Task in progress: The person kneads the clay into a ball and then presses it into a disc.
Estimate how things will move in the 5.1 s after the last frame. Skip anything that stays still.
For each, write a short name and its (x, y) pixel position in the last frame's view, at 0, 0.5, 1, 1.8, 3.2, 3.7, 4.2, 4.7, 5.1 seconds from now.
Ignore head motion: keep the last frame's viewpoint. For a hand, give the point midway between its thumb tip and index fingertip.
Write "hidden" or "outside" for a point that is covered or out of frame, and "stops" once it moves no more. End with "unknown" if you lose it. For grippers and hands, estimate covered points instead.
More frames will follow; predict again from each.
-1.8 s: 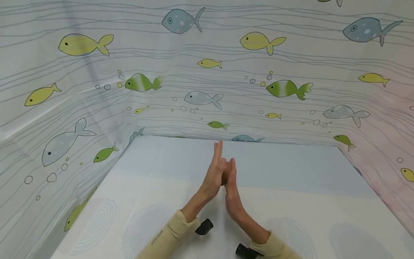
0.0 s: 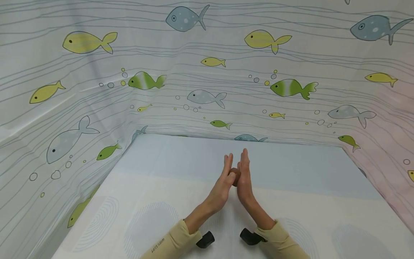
brown clay ball: (235, 177) (235, 176) (230, 176) (224, 177) (226, 184) (233, 187) (242, 195) (242, 196) (234, 191)
left hand: (229, 164) (229, 160) (225, 154) (216, 148) (223, 158) (216, 161) (209, 162) (207, 166) (203, 167)
right hand: (242, 155) (241, 156) (235, 160) (227, 169) (218, 184) (226, 187) (235, 194) (235, 193) (223, 185)

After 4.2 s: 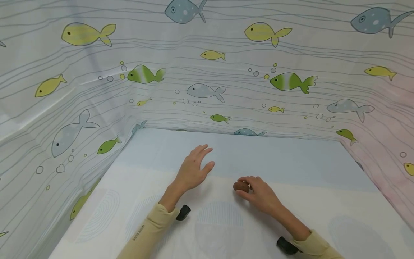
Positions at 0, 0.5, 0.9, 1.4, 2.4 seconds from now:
brown clay ball: (241, 188) (241, 189) (233, 185) (230, 183) (225, 181)
left hand: (209, 156) (206, 159) (203, 161) (199, 163) (194, 166)
right hand: (234, 188) (234, 186) (223, 178) (220, 175) (214, 172)

